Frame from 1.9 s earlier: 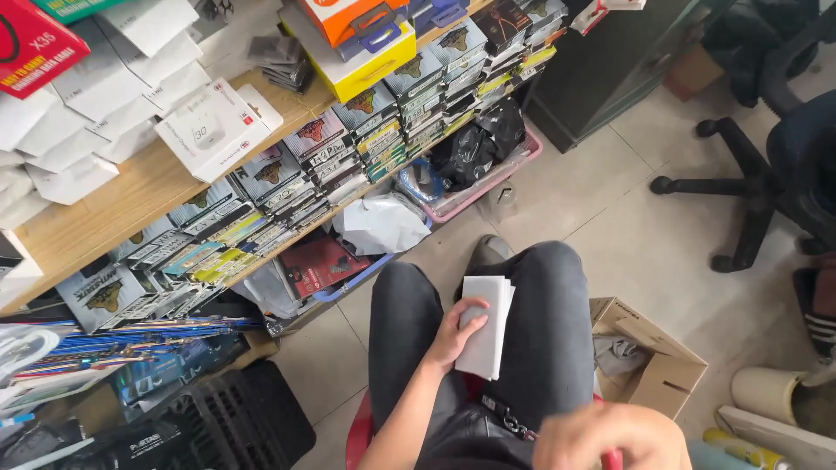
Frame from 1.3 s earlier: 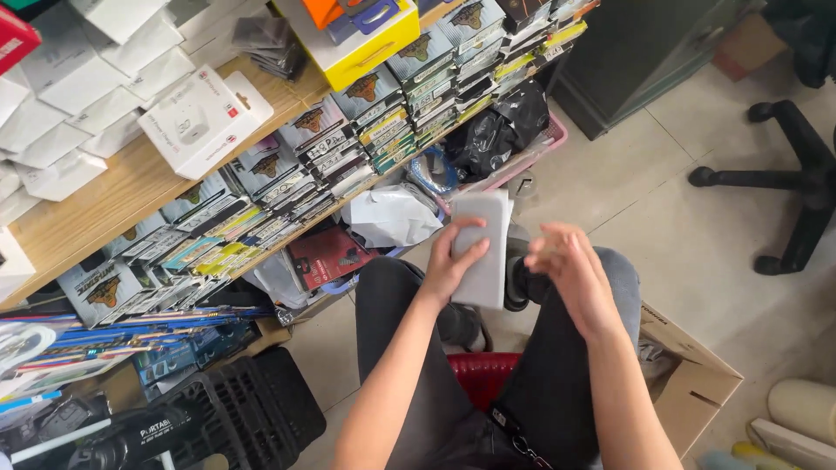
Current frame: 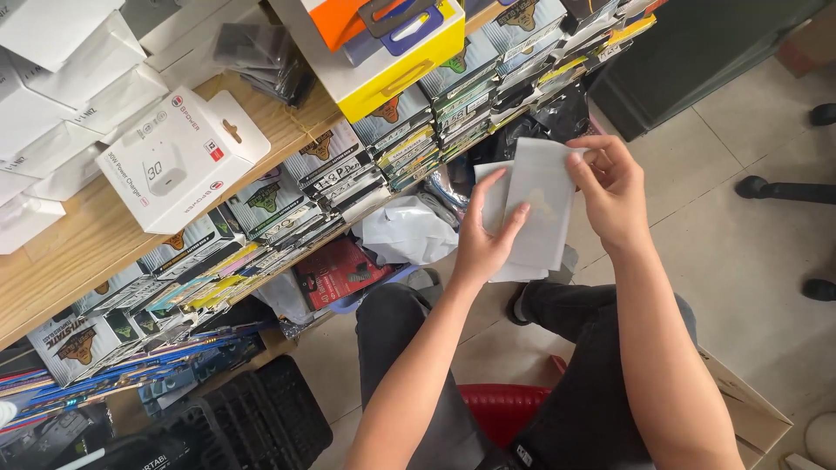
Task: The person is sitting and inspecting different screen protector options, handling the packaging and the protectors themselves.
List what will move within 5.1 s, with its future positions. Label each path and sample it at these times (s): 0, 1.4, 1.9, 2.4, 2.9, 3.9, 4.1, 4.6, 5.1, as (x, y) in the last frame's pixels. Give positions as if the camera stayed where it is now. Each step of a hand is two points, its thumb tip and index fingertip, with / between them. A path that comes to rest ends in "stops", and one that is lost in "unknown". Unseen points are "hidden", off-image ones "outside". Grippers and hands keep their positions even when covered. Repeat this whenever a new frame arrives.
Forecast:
white protector sleeve: (541, 205) (537, 226) (537, 224) (525, 224) (517, 226) (504, 218) (508, 218) (506, 219) (518, 225)
black screen protector with gold logo: hidden hidden (563, 152) (587, 152) (553, 165) (530, 149) (536, 149) (537, 154) (549, 163)
left hand: (529, 207)/(507, 169) (543, 212)/(534, 230) (537, 210)/(532, 225) (527, 212)/(531, 225) (521, 207)/(524, 225) (499, 193)/(507, 207) (501, 194)/(509, 207) (505, 196)/(512, 209) (510, 207)/(522, 207)
right hand: (565, 161)/(564, 149) (558, 169)/(555, 170) (572, 149)/(567, 159) (625, 141)/(616, 130) (575, 152)/(608, 103) (529, 213)/(507, 177) (533, 206)/(510, 183) (530, 212)/(514, 170) (572, 157)/(586, 111)

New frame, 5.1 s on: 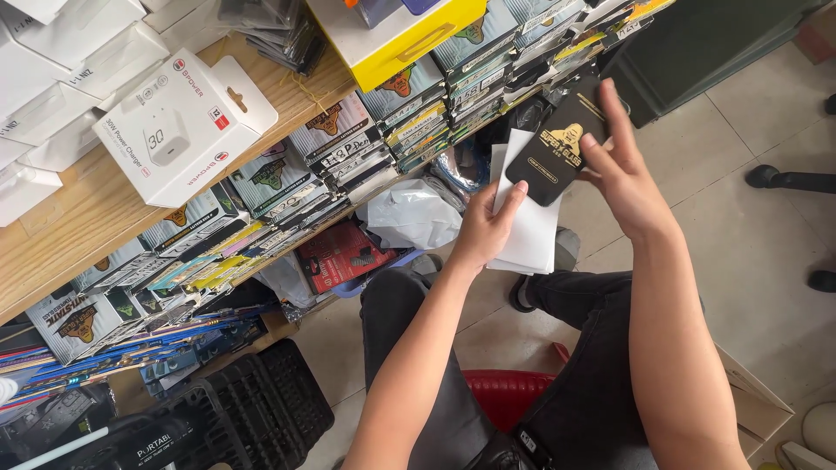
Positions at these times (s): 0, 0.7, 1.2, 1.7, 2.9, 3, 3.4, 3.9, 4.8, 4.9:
white protector sleeve: (529, 206) (529, 208) (522, 200) (524, 201) (516, 197) (519, 198) (511, 193) (516, 196) (527, 204) (526, 204)
black screen protector with gold logo: (564, 141) (568, 145) (562, 134) (557, 136) (546, 125) (553, 129) (537, 126) (544, 127) (561, 139) (558, 138)
left hand: (523, 186)/(534, 188) (535, 185)/(536, 200) (521, 181)/(524, 194) (519, 182)/(527, 189) (509, 169)/(518, 184) (511, 174)/(520, 183) (503, 170)/(511, 183) (508, 170)/(517, 183) (517, 186)/(528, 185) (517, 184)/(529, 186)
right hand: (590, 134)/(605, 86) (590, 136)/(607, 83) (540, 201)/(517, 167) (574, 148)/(588, 95) (555, 174)/(536, 153) (577, 150)/(571, 110) (546, 188)/(531, 144) (561, 168)/(547, 130) (589, 134)/(609, 83) (580, 140)/(599, 88)

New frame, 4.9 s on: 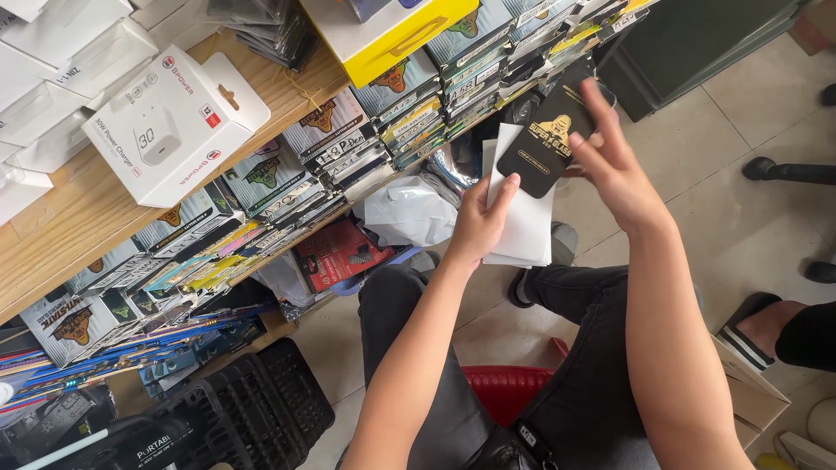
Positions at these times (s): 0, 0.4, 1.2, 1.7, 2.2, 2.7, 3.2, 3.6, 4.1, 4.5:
white protector sleeve: (524, 198) (519, 195) (520, 196) (520, 196) (514, 191) (508, 187) (509, 188) (529, 203) (520, 196) (516, 195)
black screen protector with gold logo: (555, 132) (554, 127) (556, 131) (554, 129) (543, 121) (534, 119) (535, 118) (563, 141) (555, 129) (546, 128)
left hand: (514, 179)/(526, 181) (509, 176)/(520, 183) (516, 176)/(519, 192) (519, 174)/(523, 188) (506, 164)/(515, 179) (501, 163)/(510, 178) (501, 163)/(510, 175) (527, 180)/(531, 194) (516, 173)/(520, 189) (514, 171)/(519, 186)
right hand: (577, 134)/(595, 81) (538, 185)/(511, 155) (529, 206)/(507, 167) (575, 136)/(597, 77) (550, 169)/(530, 140) (545, 176)/(528, 135) (545, 175)/(522, 155) (596, 121)/(609, 72) (535, 188)/(516, 150) (565, 145)/(571, 89)

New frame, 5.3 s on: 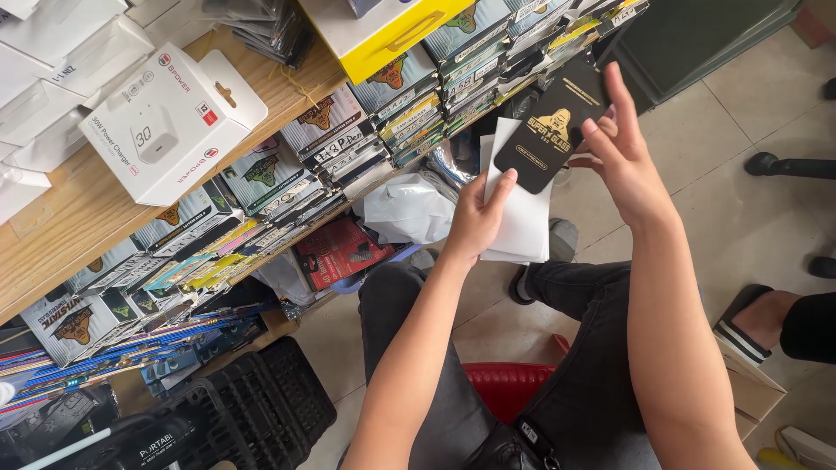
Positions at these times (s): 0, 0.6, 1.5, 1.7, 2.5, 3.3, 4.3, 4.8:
white protector sleeve: (521, 193) (515, 187) (525, 196) (526, 198) (524, 195) (526, 228) (526, 238) (524, 236)
black screen protector with gold logo: (553, 128) (542, 117) (558, 130) (562, 136) (559, 127) (556, 146) stops
left hand: (511, 174)/(522, 176) (501, 169)/(513, 172) (521, 173)/(525, 189) (527, 175)/(529, 192) (517, 178)/(525, 177) (513, 168)/(523, 173) (526, 183)/(537, 182) (524, 182)/(537, 177)
right hand: (591, 121)/(610, 67) (555, 162)/(535, 129) (572, 140)/(578, 88) (584, 128)/(603, 72) (592, 118)/(630, 71) (558, 134)/(555, 123) (572, 133)/(563, 111) (563, 139)/(576, 90)

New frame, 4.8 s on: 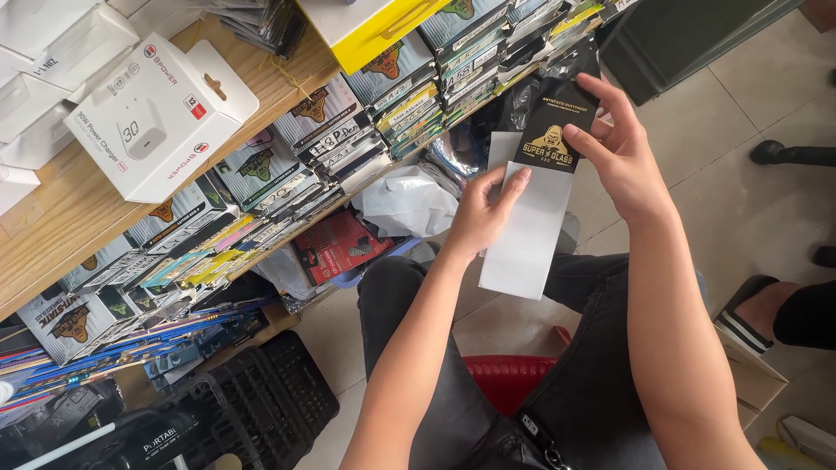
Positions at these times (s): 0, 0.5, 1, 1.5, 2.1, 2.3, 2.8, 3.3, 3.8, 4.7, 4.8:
stack of white sleeves: (506, 193) (504, 191) (505, 188) (526, 188) (545, 217) (541, 221) (552, 230) (501, 323) (487, 385) (486, 413) (484, 407)
white protector sleeve: (526, 230) (525, 229) (561, 188) (756, 285) (643, 391) (630, 384) (618, 383) hidden hidden hidden hidden
black screen protector with gold logo: (555, 141) (537, 153) hidden hidden hidden hidden hidden hidden hidden hidden hidden
white protector sleeve: hidden hidden hidden (523, 187) (543, 216) (540, 221) (550, 229) (498, 322) (487, 382) (504, 401) (509, 397)
left hand: (526, 174)/(539, 169) (532, 167)/(538, 172) (504, 160)/(530, 177) (507, 163)/(528, 168) (538, 187)/(547, 193) (531, 192)/(543, 198) (543, 202)/(558, 205) (497, 302)/(507, 282) (479, 372)/(491, 355) (491, 400)/(483, 365) (490, 398)/(481, 359)
right hand: (567, 129)/(580, 77) (560, 138)/(553, 122) (594, 149)/(592, 133) (813, 315)/(800, 305) (677, 408)/(682, 405) (650, 403)/(657, 399) (627, 408)/(638, 402) (723, 342)/(721, 329) (538, 362)/(538, 337) (524, 372)/(527, 348) (533, 370)/(535, 349)

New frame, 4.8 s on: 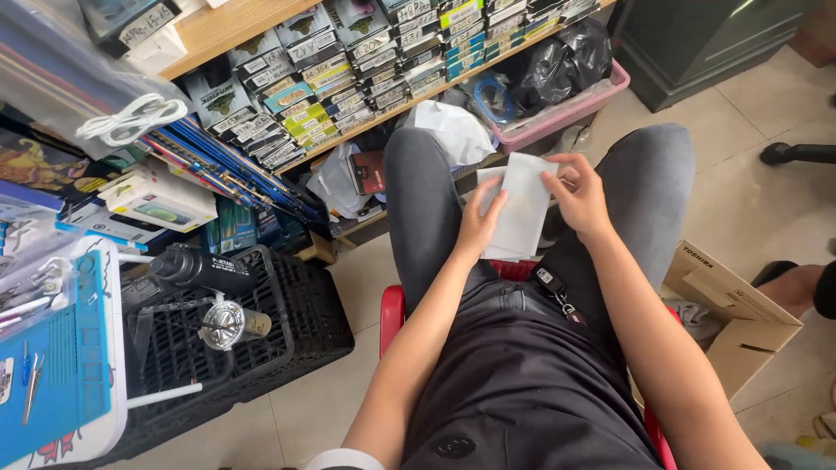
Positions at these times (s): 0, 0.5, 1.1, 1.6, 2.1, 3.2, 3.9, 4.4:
stack of white sleeves: (500, 215) (510, 227) stops
white protector sleeve: (521, 205) (529, 215) (522, 217) (524, 221) (530, 220) (528, 219) (522, 215) (520, 218)
black screen protector with gold logo: hidden hidden hidden hidden (557, 168) (557, 164) (601, 141) (547, 167)
left hand: (506, 192)/(502, 177) (525, 208)/(531, 212) (521, 202)/(527, 203) (524, 207)/(530, 212) (526, 205)/(533, 208) (524, 202)/(531, 207) (516, 199)/(523, 203) (518, 198)/(523, 204)
right hand: (542, 174)/(544, 160) (566, 158)/(552, 174) (536, 180)/(536, 169) (540, 176)/(539, 188) (565, 158)/(558, 164) (563, 160)/(554, 168) (604, 146)/(593, 155) (549, 164)/(546, 177)

